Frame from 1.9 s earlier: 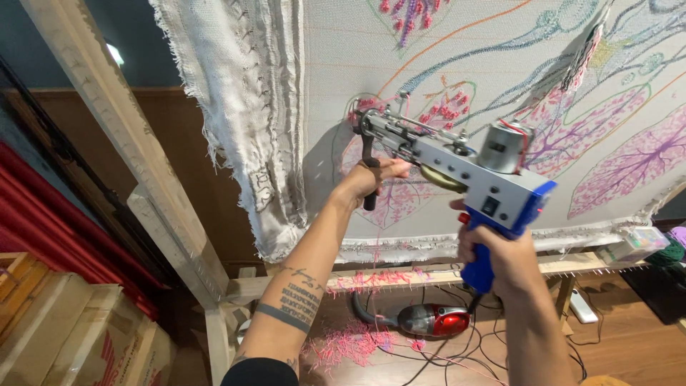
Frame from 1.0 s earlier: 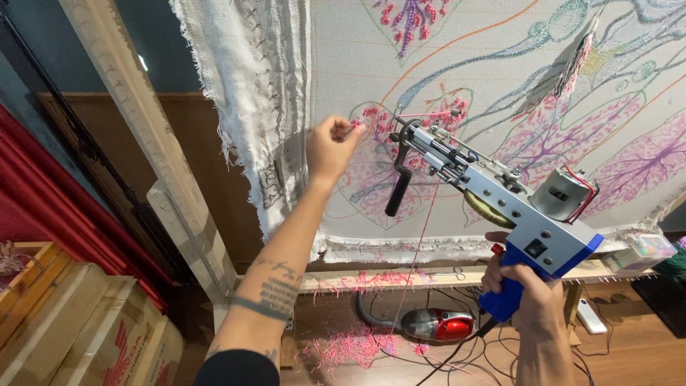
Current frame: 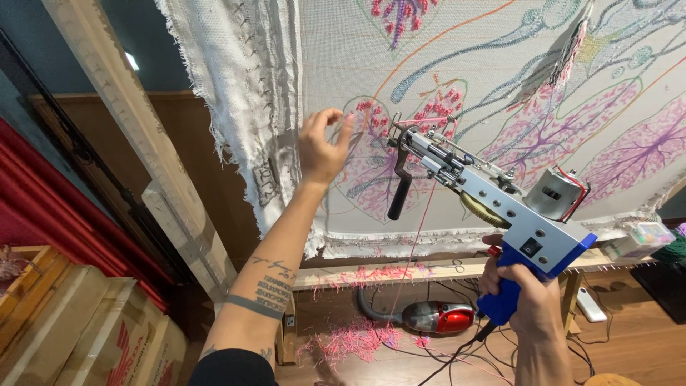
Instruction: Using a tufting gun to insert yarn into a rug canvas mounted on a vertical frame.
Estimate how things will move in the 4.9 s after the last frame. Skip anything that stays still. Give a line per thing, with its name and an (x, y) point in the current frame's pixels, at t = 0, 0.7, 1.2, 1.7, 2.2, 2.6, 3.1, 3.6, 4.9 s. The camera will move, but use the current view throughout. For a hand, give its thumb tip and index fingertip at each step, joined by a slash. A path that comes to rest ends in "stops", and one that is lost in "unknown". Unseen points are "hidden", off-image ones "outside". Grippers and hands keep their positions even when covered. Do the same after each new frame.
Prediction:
blue and silver tufting gun: (501, 209) (497, 211) (498, 209) (493, 208) (490, 208) (490, 208) (491, 198) (487, 197) (465, 173)
pink yarn strand: (418, 236) (419, 237) (420, 235) (416, 236) (413, 235) (414, 236) (409, 237) (399, 241) (393, 226)
left hand: (352, 118)/(345, 118) (356, 120)/(352, 126) (351, 112)/(352, 104) (336, 104)/(340, 102) (354, 112)/(355, 106) (338, 101)/(341, 100) (388, 174)/(389, 177) (415, 198)/(416, 204) (413, 166)/(403, 162)
right hand: (503, 268)/(491, 242) (500, 275)/(487, 245) (502, 273)/(489, 246) (496, 276)/(481, 244) (493, 275)/(478, 245) (494, 275)/(479, 246) (497, 259)/(479, 232) (496, 255)/(475, 229) (457, 225)/(448, 203)

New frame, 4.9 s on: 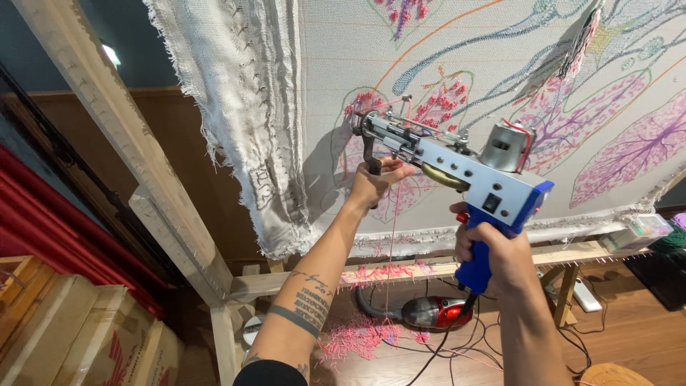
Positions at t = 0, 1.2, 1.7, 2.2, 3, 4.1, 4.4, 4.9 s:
blue and silver tufting gun: (472, 177) (475, 170) (516, 188) (516, 191) (515, 191) (497, 178) (485, 172) (469, 164)
pink yarn strand: (393, 231) (394, 222) (415, 234) (413, 237) (404, 242) (399, 229) (395, 227) (388, 221)
left hand: (415, 168)/(403, 162) (409, 161)/(405, 155) (427, 175)/(431, 174) (423, 180)/(427, 178) (417, 206)/(417, 204) (416, 176)/(418, 176) (413, 172)/(413, 172) (407, 164)/(404, 160)
right hand: (468, 236)/(456, 211) (473, 227)/(477, 222) (529, 260)/(503, 225) (528, 261)/(502, 234) (533, 265)/(500, 229) (509, 246)/(482, 215) (497, 236)/(471, 207) (469, 228)/(455, 199)

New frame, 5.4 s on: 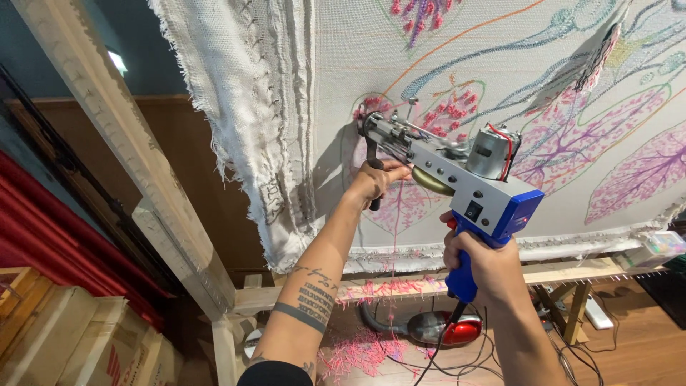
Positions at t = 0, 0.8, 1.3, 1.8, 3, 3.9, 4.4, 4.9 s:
blue and silver tufting gun: (463, 180) (515, 197) (547, 211) (534, 210) (495, 186) (465, 171) (500, 193) (526, 207)
pink yarn strand: (396, 231) (421, 244) (431, 259) (426, 255) (412, 242) (399, 226) (427, 238) (426, 252)
left hand: (407, 171)/(406, 167) (431, 182)/(436, 179) (449, 199)/(450, 200) (442, 200)/(442, 198) (426, 189)/(422, 191) (408, 163)/(402, 161) (426, 183)/(427, 181) (441, 192)/(438, 201)
right hand: (454, 244)/(446, 221) (527, 270)/(506, 231) (567, 292)/(535, 259) (555, 285)/(527, 256) (502, 260)/(481, 229) (455, 234)/(447, 211) (502, 269)/(487, 227) (539, 288)/(512, 247)

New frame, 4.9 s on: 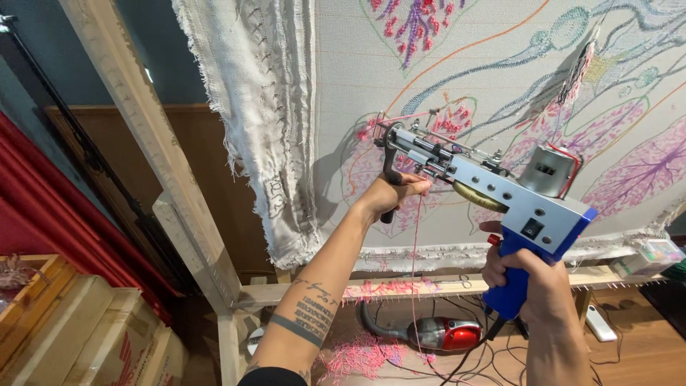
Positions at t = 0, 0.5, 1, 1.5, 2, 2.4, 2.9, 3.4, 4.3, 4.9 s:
blue and silver tufting gun: (498, 193) (508, 200) (506, 209) (499, 209) (497, 208) (494, 205) (489, 200) (475, 188) (459, 174) (504, 193)
pink yarn strand: (416, 238) (434, 239) (431, 239) (422, 243) (416, 249) (413, 250) (413, 249) (407, 242) (416, 227) (429, 240)
left hand: (429, 185)/(426, 193) (385, 145)/(407, 157) (370, 141)/(376, 142) (382, 176)/(395, 177) (427, 207)/(427, 211) (425, 211)/(425, 215) (422, 208)/(420, 188) (420, 193)/(417, 183) (415, 177)/(416, 168) (434, 195)/(439, 193)
right hand: (507, 258)/(486, 226) (513, 268)/(493, 237) (514, 275)/(495, 243) (508, 274)/(488, 241) (508, 272)/(486, 241) (506, 268)/(483, 239) (500, 261)/(478, 234) (478, 245)/(464, 222) (458, 227)/(450, 200) (515, 254)/(492, 223)

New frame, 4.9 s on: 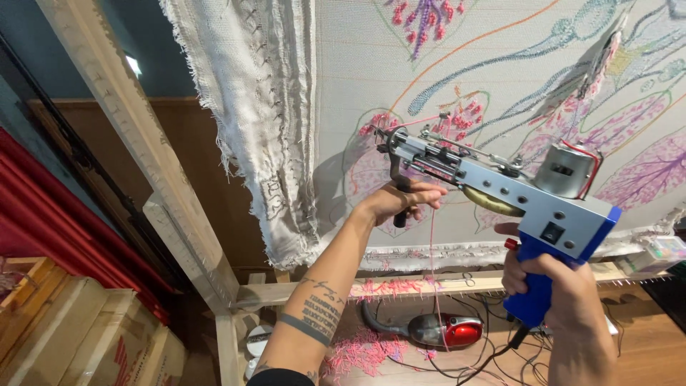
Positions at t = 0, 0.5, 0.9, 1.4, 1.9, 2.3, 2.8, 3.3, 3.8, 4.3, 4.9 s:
blue and silver tufting gun: (514, 196) (529, 215) (524, 211) (509, 201) (500, 190) (473, 180) (460, 171) (481, 179) (522, 200) (544, 210) (531, 211)
pink yarn strand: (432, 242) (447, 256) (429, 254) (420, 251) (426, 245) (414, 234) (416, 222) (426, 231) (440, 249) (440, 253) (444, 256)
left hand: (439, 196)/(444, 193) (450, 210)/(454, 200) (444, 207)/(448, 205) (431, 209)/(427, 211) (433, 202)/(430, 198) (420, 180)/(416, 173) (411, 167)/(409, 164) (426, 179)/(427, 172) (446, 203)/(446, 200) (449, 209)/(447, 208) (440, 214)/(442, 214)
right hand: (526, 263)/(502, 229) (545, 287)/(516, 254) (540, 283)/(509, 248) (521, 270)/(495, 240) (510, 258)/(486, 230) (469, 241)/(459, 217) (451, 226)/(443, 202) (483, 245)/(469, 210) (538, 275)/(509, 238) (557, 291)/(528, 247) (550, 287)/(517, 254)

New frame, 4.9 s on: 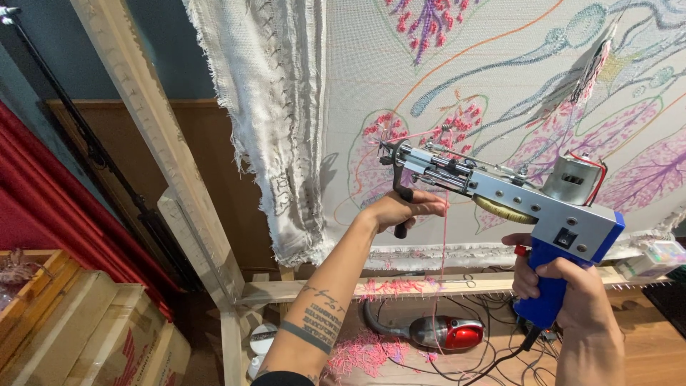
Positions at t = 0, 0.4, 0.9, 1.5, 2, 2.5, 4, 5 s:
blue and silver tufting gun: (525, 202) (519, 201) (519, 199) (518, 200) (508, 198) (491, 183) (513, 190) (411, 214)
pink yarn strand: (444, 247) (439, 247) (432, 247) (435, 246) (432, 246) (423, 236) (452, 231) (412, 315)
left hand: (441, 206)/(443, 207) (442, 205)/(447, 199) (440, 214)/(440, 211) (441, 202)/(444, 202) (437, 196)/(437, 198) (430, 182)/(430, 182) (443, 185)/(448, 181) (346, 233)/(346, 245)
right hand: (542, 269)/(512, 241) (539, 271)/(507, 240) (539, 269)/(509, 240) (538, 267)/(505, 234) (522, 261)/(493, 231) (499, 243)/(477, 216) (522, 254)/(501, 220) (478, 198)/(435, 192)

